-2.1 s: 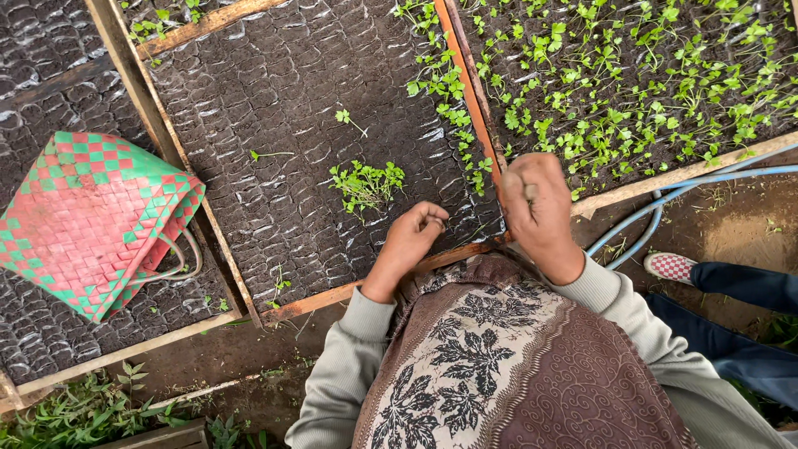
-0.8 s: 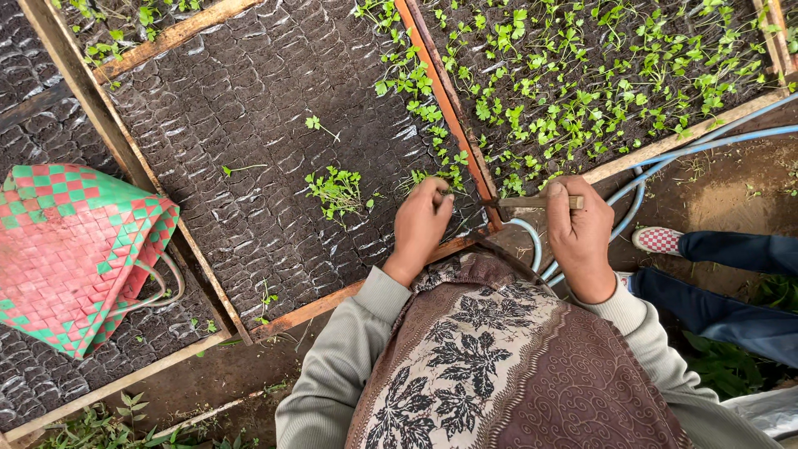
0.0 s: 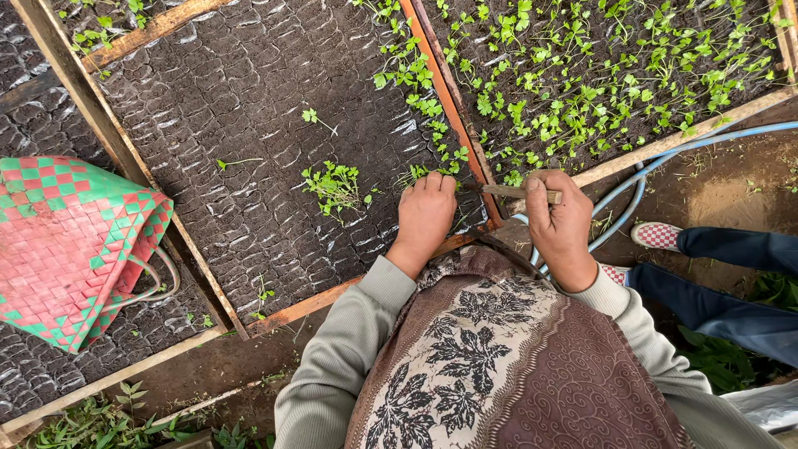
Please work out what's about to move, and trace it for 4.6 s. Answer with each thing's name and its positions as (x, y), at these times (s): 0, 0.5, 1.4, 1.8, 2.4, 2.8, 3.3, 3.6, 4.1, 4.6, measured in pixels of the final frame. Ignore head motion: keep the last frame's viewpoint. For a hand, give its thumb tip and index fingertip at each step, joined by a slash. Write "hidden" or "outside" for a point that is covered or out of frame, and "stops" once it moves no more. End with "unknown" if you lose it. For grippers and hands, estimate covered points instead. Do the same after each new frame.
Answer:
wooden-handled planting tool: (519, 193) (519, 213) (480, 269) (539, 234) (524, 209) (526, 208) (522, 221) (481, 230) (490, 221) (553, 222)
small green seedling: hidden hidden hidden (391, 202) (391, 202) (400, 201) (420, 214) (431, 218) (440, 222) (445, 215)
left hand: (448, 195)/(445, 190) (413, 192)/(401, 166) (437, 177)/(427, 164) (435, 197)/(433, 199) (448, 197)/(444, 199) (402, 211)/(384, 184) (426, 222)/(422, 222) (437, 223)/(433, 223) (449, 230)/(445, 213) (460, 211)/(463, 208)
right hand: (537, 178)/(529, 186) (501, 200)/(501, 201) (459, 280)/(460, 261) (552, 214)/(537, 221) (540, 191)/(525, 198) (537, 192)/(529, 201) (503, 214)/(504, 230) (457, 237)/(457, 226) (470, 224)/(471, 221) (567, 202)/(556, 208)

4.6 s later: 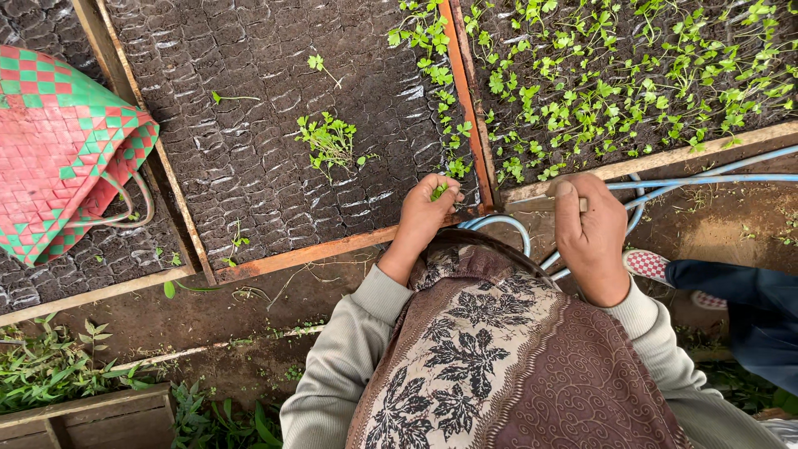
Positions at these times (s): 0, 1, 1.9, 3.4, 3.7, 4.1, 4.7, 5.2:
wooden-handled planting tool: (546, 203) (555, 218) (511, 208) outside outside outside (392, 23) (388, 75)
small green seedling: (439, 191) (444, 200) (469, 186) hidden hidden hidden hidden hidden
left hand: (454, 188)/(458, 186) (450, 197)/(454, 194) (467, 191)/(459, 187) outside outside outside (266, 63)/(273, 59) (233, 80)/(244, 74)
right hand: (564, 184)/(552, 191) (577, 196)/(558, 209) (525, 192)/(522, 205) outside outside outside (367, 23)/(371, 27) (375, 79)/(387, 63)

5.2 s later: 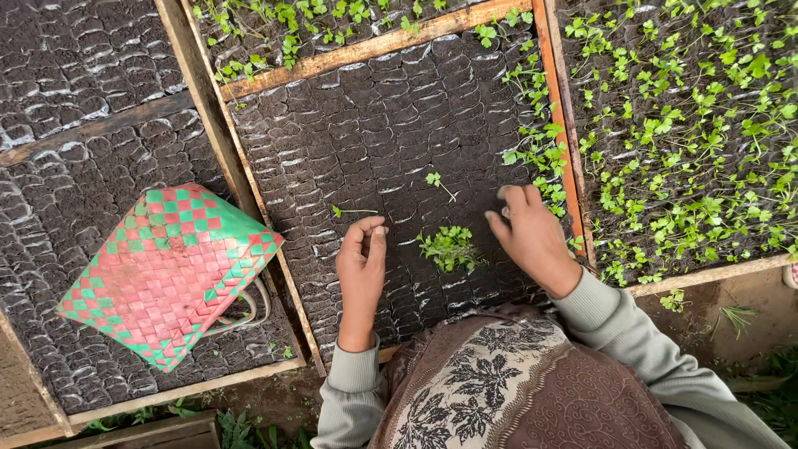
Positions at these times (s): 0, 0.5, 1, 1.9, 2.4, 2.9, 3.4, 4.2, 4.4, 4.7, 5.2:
wooden-handled planting tool: (506, 212) (509, 203) (512, 194) (525, 156) (575, 48) (558, 31) (588, 61) (504, 124) (520, 123) (503, 115) (577, 64)
small clump of seedlings: hidden (439, 231) (466, 188) (478, 159) stops
small green seedling: hidden hidden hidden hidden hidden hidden hidden (479, 115) (466, 94) (461, 87) (468, 42)
left hand: (372, 230)/(379, 221) (390, 219)/(395, 211) (432, 219)/(440, 206) (476, 155)/(477, 154) (465, 44)/(466, 46) (465, 48)/(464, 45) (480, 118)/(485, 102) (462, 119)/(461, 116) (448, 112)/(448, 105) (471, 105)/(469, 104) (474, 50)/(471, 55)
right hand: (494, 216)/(503, 199) (461, 241)/(456, 235) (501, 193)/(503, 184) (498, 159)/(495, 160) (616, 16)/(582, 40) (592, 3)/(568, 26) (638, 27)/(605, 57) (487, 124)/(486, 121) (503, 126)/(507, 117) (480, 117)/(481, 101) (617, 20)/(583, 43)

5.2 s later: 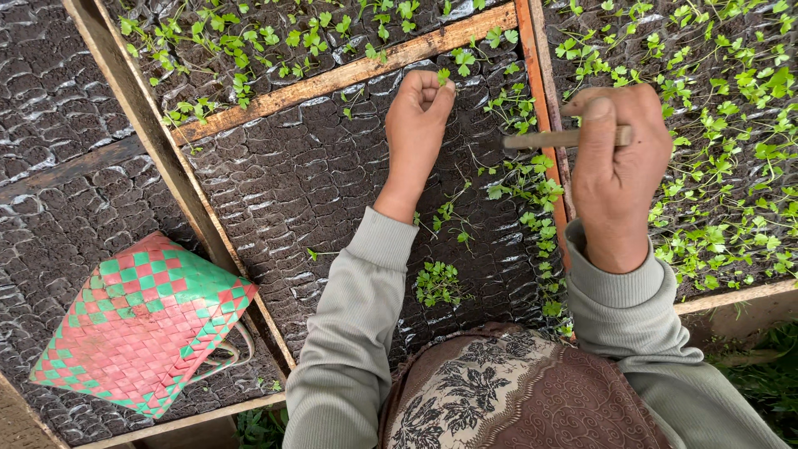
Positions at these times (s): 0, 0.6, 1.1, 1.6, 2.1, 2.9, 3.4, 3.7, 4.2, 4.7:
wooden-handled planting tool: (561, 138) (528, 84) (581, 107) (565, 104) (543, 109) (578, 155) (537, 118) (582, 143) (591, 173) (561, 144)
small green seedling: (443, 77) (447, 64) (464, 64) stops
left hand: (450, 85)/(447, 89) (448, 73)/(442, 72) (472, 170)/(475, 165) (458, 91)/(457, 91) (442, 121)/(446, 107) (453, 135)/(447, 138) (462, 112)/(451, 104) (467, 180)/(465, 169) (450, 186)/(445, 186) (444, 120)/(445, 117)
right hand: (607, 99)/(569, 107) (556, 59)/(532, 79) (628, 86)/(596, 101) (607, 80)/(578, 98) (578, 82)/(563, 117) (628, 137)/(594, 151) (563, 98)/(550, 117) (632, 128)/(598, 143) (647, 166)/(611, 172) (601, 130)/(580, 145)

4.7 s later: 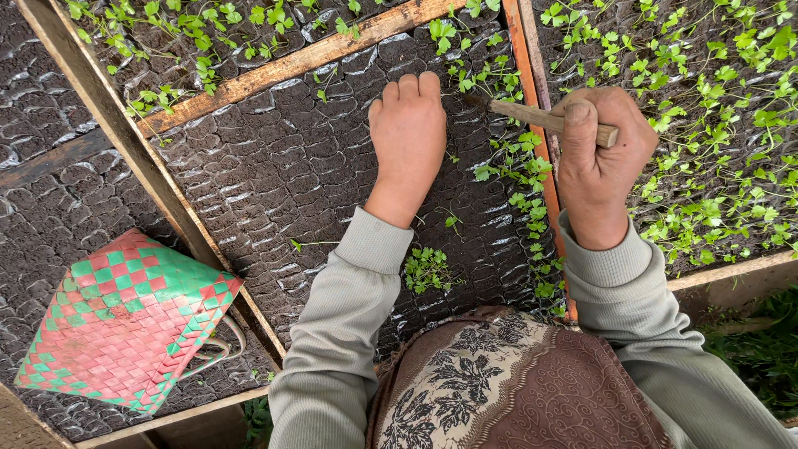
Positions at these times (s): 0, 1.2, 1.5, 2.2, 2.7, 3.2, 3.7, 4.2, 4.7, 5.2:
wooden-handled planting tool: (544, 120) (552, 259) (580, 237) (534, 131) (525, 129) (554, 141) (524, 242) (452, 270) (509, 220) (572, 197)
small green seedling: hidden hidden hidden hidden hidden hidden hidden hidden (452, 214) (441, 122)
left hand: (424, 99)/(425, 95) (446, 235)/(455, 227) (446, 222)/(442, 218) (432, 113)/(435, 107) (433, 111)/(437, 110) (428, 114)/(418, 104) (379, 339)/(371, 337) (409, 307)/(408, 279) (438, 237)/(426, 215) (442, 126)/(441, 132)
right hand: (585, 103)/(564, 121) (547, 227)/(533, 244) (625, 226)/(583, 224) (561, 116)/(553, 132) (552, 112)/(542, 134) (597, 123)/(574, 143) (493, 241)/(504, 245) (445, 275)/(440, 267) (473, 211)/(468, 204) (613, 167)/(578, 165)

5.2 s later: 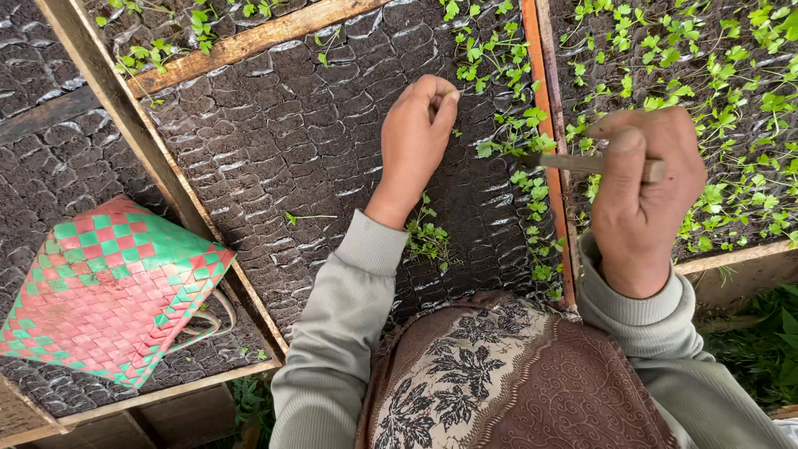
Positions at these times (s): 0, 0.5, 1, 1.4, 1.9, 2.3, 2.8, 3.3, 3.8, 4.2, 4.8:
wooden-handled planting tool: (589, 165) (565, 111) (528, 101) (587, 182) (567, 132) (563, 129) (553, 126) (593, 145) (570, 145) (584, 157) (633, 192)
left hand: (452, 98)/(451, 104) (452, 103)/(450, 106) (442, 91)/(438, 88) (438, 208)/(420, 207) (453, 132)/(452, 137) (461, 97)/(460, 99) (443, 116)/(450, 104) (463, 136)/(462, 132) (467, 119)/(467, 119) (440, 135)/(440, 119) (465, 186)/(470, 173)
right hand: (635, 130)/(595, 133) (613, 90)/(574, 114) (548, 80)/(542, 103) (644, 166)/(599, 177) (606, 119)/(583, 137) (609, 116)/(582, 133) (586, 108)/(565, 126) (651, 140)/(615, 147) (610, 132)/(585, 154) (640, 147)/(607, 160) (715, 188)/(670, 193)

